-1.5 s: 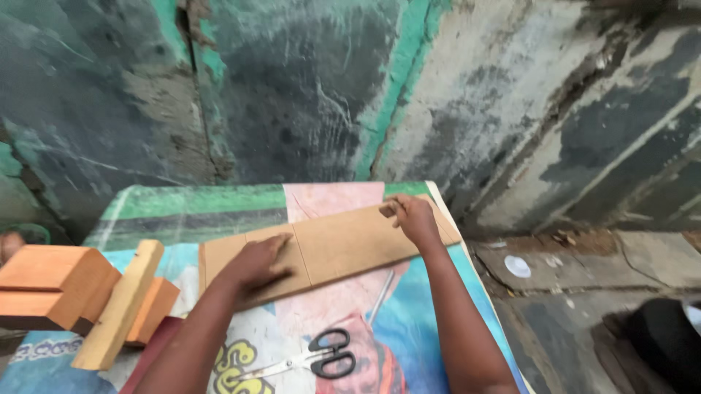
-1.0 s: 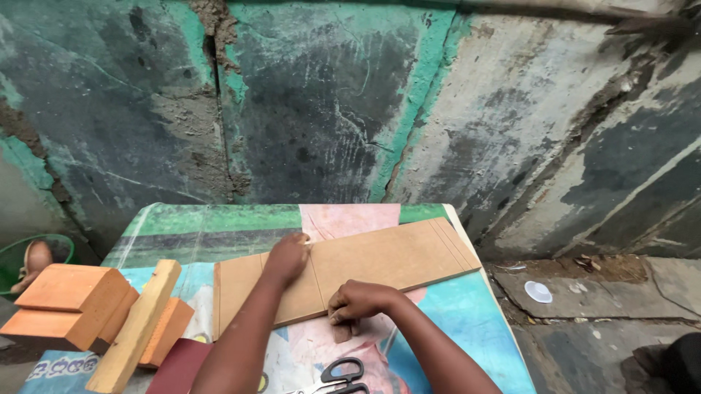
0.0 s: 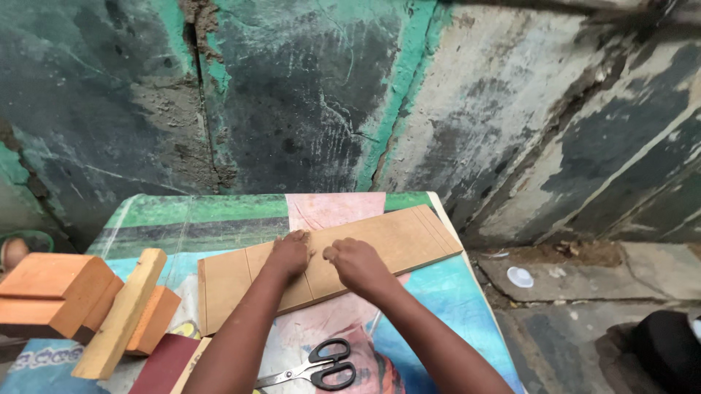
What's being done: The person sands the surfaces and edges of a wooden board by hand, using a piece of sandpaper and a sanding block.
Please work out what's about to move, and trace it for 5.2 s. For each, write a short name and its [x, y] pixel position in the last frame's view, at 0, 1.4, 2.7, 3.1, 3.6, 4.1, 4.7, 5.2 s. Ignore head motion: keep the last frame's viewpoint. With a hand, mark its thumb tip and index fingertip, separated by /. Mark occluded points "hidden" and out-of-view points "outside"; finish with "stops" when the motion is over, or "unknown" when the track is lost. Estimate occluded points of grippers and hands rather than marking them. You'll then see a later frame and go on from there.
long plywood board: [326, 266] [325, 240] [312, 239] stops
small folded sandpaper piece: [328, 255] [325, 231] [365, 193] [366, 191] [374, 190] [381, 190] stops
left hand: [313, 251]/[307, 233] [299, 266]/[303, 246] [314, 237]/[287, 224] stops
right hand: [336, 259]/[330, 259] [327, 256]/[326, 228] [369, 205]/[361, 193] [368, 202]/[362, 191] [353, 221]/[340, 204] [385, 197]/[381, 187] [385, 190]/[385, 184] [383, 199]/[387, 190]

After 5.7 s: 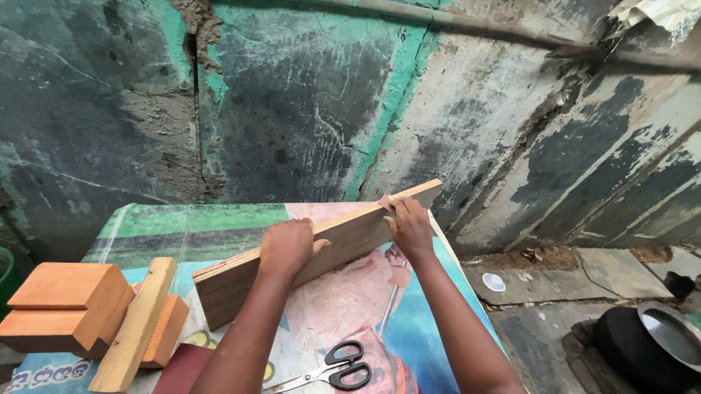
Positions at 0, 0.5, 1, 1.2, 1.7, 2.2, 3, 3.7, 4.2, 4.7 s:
right hand: [386, 218]/[391, 202] [391, 206]/[392, 200] [389, 212]/[382, 205] [387, 213]/[380, 207] [404, 207]/[401, 202] [394, 219]/[385, 213] [425, 200]/[421, 198] [443, 196]/[441, 195] [431, 202]/[424, 198] [432, 192]/[428, 188]

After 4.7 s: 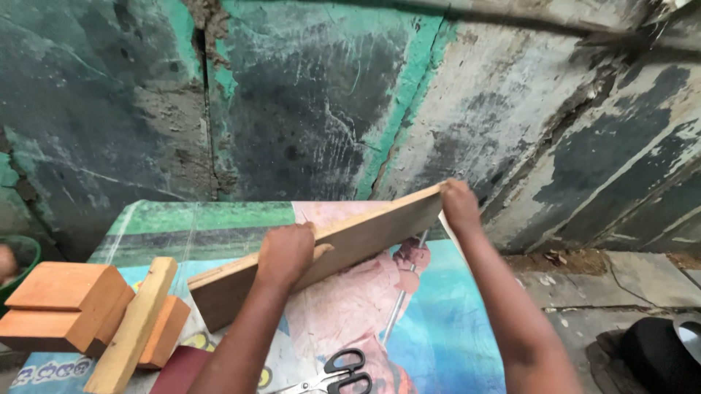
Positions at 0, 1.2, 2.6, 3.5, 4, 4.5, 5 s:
long plywood board: [332, 248] [327, 256] [326, 256] [311, 261] [318, 257] [314, 260] [320, 257]
left hand: [331, 249]/[307, 240] [237, 289]/[225, 274] stops
right hand: [442, 193]/[438, 189] [355, 227]/[353, 224] [267, 267]/[251, 259] [288, 233]/[287, 226] [300, 240]/[290, 230] [292, 242]/[292, 235] [246, 274]/[231, 263]

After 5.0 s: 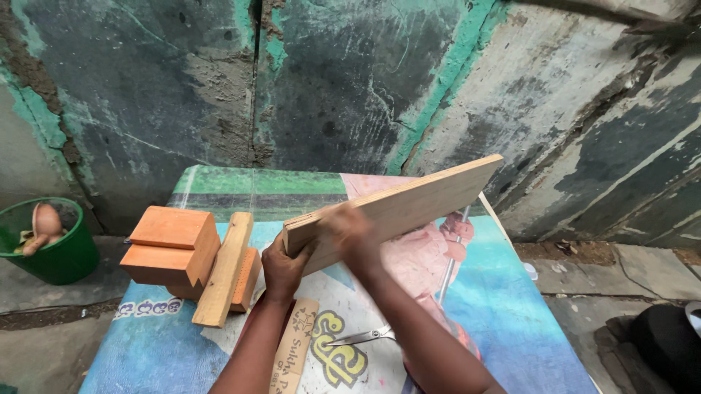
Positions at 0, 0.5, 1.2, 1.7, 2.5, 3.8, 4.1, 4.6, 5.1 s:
small folded sandpaper piece: hidden hidden [344, 206] [293, 225] [333, 210] [292, 228] [382, 200] [427, 184] hidden
right hand: [332, 224]/[320, 213] [315, 234]/[307, 228] [342, 217]/[340, 201] [309, 232]/[295, 222] [339, 215]/[332, 206] [308, 238]/[296, 228] [389, 206]/[375, 197] [435, 189]/[419, 182] [455, 189]/[441, 177]

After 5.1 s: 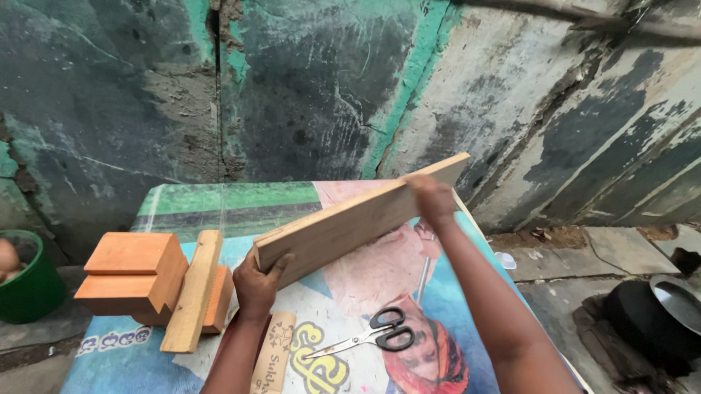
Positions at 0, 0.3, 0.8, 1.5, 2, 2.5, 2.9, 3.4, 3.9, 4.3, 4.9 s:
small folded sandpaper piece: hidden hidden hidden hidden hidden [366, 200] [348, 208] [324, 217] hidden hidden hidden
right hand: [424, 190]/[410, 179] [391, 203]/[376, 196] [370, 207]/[355, 198] [298, 237]/[286, 228] [317, 227]/[305, 220] [375, 209]/[365, 201] [301, 243]/[290, 238] [341, 230]/[326, 222] [405, 200]/[393, 193] [447, 193]/[439, 189] [441, 179]/[436, 176]

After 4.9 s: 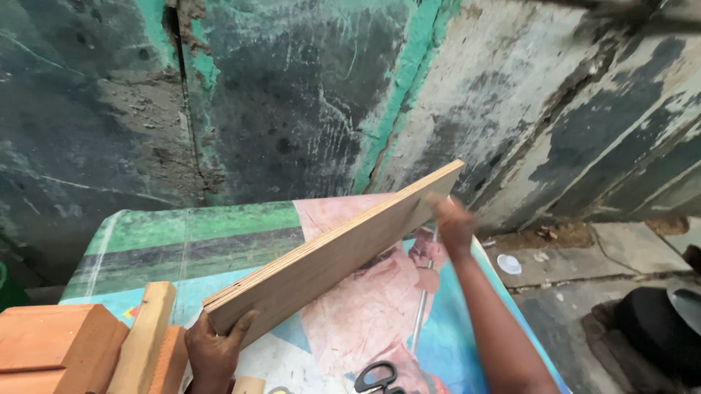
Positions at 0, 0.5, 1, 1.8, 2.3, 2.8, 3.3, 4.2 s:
long plywood board: [340, 252] [342, 251] [340, 255] [328, 262] [342, 275] stops
small folded sandpaper piece: hidden [451, 171] [440, 212] [418, 293] [417, 296] [414, 301] stops
left hand: [252, 312]/[230, 302] [252, 313]/[232, 300] [251, 309]/[229, 297] [242, 304]/[238, 326] [265, 344]/[234, 361] [319, 391]/[301, 331] [312, 377]/[300, 323] [342, 393]/[337, 342]
right hand: [436, 203]/[431, 199] [456, 183]/[445, 169] [348, 256]/[331, 244] [419, 290]/[417, 283] [416, 294]/[415, 287] [412, 298]/[412, 293] [409, 301]/[410, 295] [408, 304]/[407, 297]

